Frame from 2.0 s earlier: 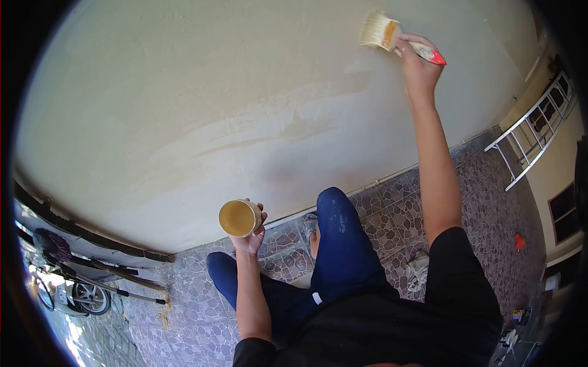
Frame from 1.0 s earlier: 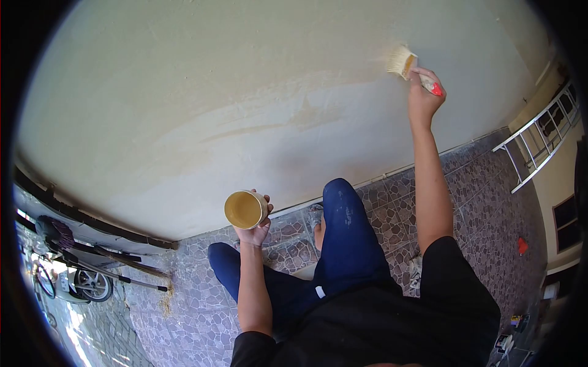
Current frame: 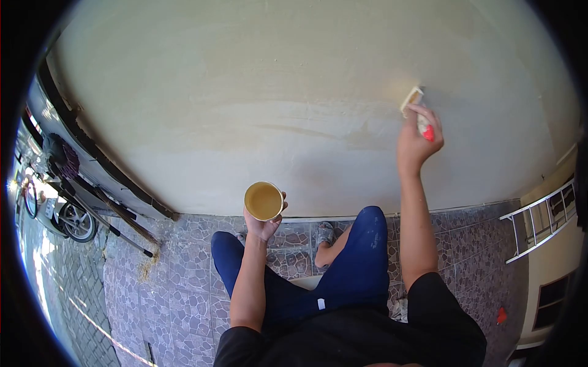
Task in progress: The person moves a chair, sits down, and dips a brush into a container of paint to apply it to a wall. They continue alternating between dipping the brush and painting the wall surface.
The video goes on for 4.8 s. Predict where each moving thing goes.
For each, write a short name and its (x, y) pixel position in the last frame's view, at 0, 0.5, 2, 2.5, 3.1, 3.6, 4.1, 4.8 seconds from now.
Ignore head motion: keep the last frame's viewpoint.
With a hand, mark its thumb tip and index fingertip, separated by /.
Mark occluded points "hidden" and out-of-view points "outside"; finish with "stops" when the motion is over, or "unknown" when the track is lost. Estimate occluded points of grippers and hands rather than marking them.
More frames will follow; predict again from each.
paintbrush with red-tipped handle: (418, 110) (234, 94) (231, 130) (384, 147) (250, 148) (362, 144) (272, 123) (219, 128)
small cream paint cup: (264, 201) (246, 203) (234, 203) (220, 209) (216, 202) (221, 204) (209, 208) (210, 210)
left hand: (252, 193)/(271, 185) (232, 197)/(251, 187) (223, 199)/(241, 186) (209, 204)/(226, 190) (209, 201)/(227, 185) (212, 202)/(227, 190) (202, 207)/(216, 191) (201, 209)/(214, 195)
right hand: (414, 110)/(412, 107) (234, 98)/(230, 99) (237, 133)/(232, 132) (377, 147)/(374, 144) (249, 153)/(246, 153) (357, 145)/(355, 143) (273, 132)/(271, 131) (216, 137)/(212, 137)

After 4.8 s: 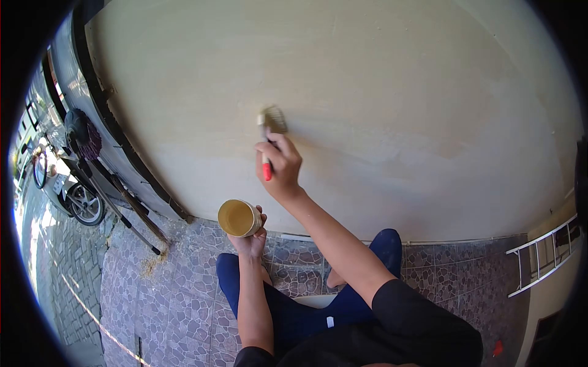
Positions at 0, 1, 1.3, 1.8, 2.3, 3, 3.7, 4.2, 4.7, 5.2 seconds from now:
paintbrush with red-tipped handle: (267, 139) (301, 11) (459, 65) outside (522, 96) (503, 66) (496, 97) (515, 85) (533, 110) (514, 69)
small cream paint cup: (239, 218) (260, 216) (258, 221) (255, 222) (263, 223) (276, 224) (316, 222) (326, 223) (338, 231) (356, 239)
left hand: (229, 216)/(245, 204) (250, 213)/(265, 203) (245, 217)/(264, 208) (244, 218)/(262, 208) (252, 218)/(270, 210) (266, 218)/(284, 212) (309, 212)/(329, 208) (317, 213)/(338, 215) (332, 224)/(352, 227) (348, 233)/(371, 236)
right hand: (262, 148)/(260, 147) (311, 18)/(303, 16) (462, 62)/(460, 63) (272, 6)/(263, 9) (522, 90)/(519, 90) (504, 61)/(504, 60) (495, 96)/(496, 97) (511, 84)/(509, 81) (534, 106)/(533, 106) (510, 69)/(509, 69)

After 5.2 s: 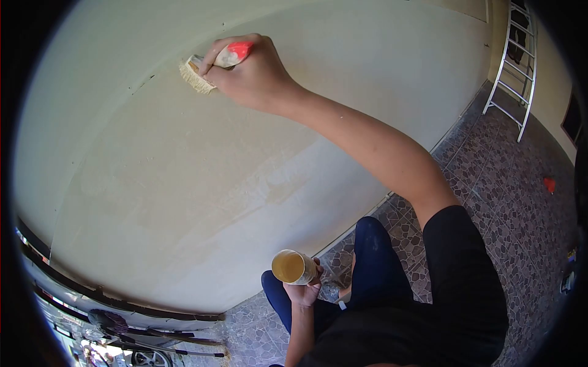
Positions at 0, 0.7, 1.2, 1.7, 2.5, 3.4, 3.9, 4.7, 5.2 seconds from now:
paintbrush with red-tipped handle: (214, 65) (183, 82) (330, 10) (339, 41) (297, 143) (299, 185) (265, 215) (333, 221) (298, 240)
small cream paint cup: (292, 267) (293, 275) (286, 286) (285, 283) (278, 296) (264, 313) (270, 304) (287, 294) (284, 282)
left hand: (284, 266)/(302, 256) (282, 275)/(304, 265) (275, 285)/(297, 273) (273, 282)/(295, 270) (265, 296)/(279, 284) (253, 316)/(261, 304) (257, 307)/(268, 296) (270, 296)/(288, 283) (262, 287)/(274, 275)
right hand: (210, 73)/(208, 76) (192, 93)/(188, 100) (324, 11)/(319, 11) (336, 40)/(336, 40) (298, 150)/(291, 152) (297, 190)/(293, 189) (268, 218)/(266, 218) (344, 215)/(339, 213) (310, 234)/(304, 230)

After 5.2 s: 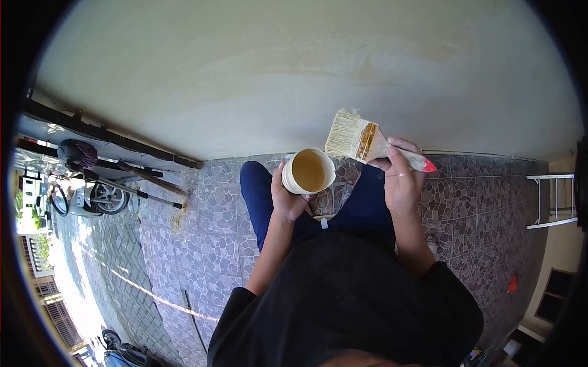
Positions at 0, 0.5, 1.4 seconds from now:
paintbrush with red-tipped handle: (377, 145) (349, 173) (324, 182)
right hand: (395, 149)/(391, 139) (356, 176)/(356, 168) (317, 184)/(326, 179)

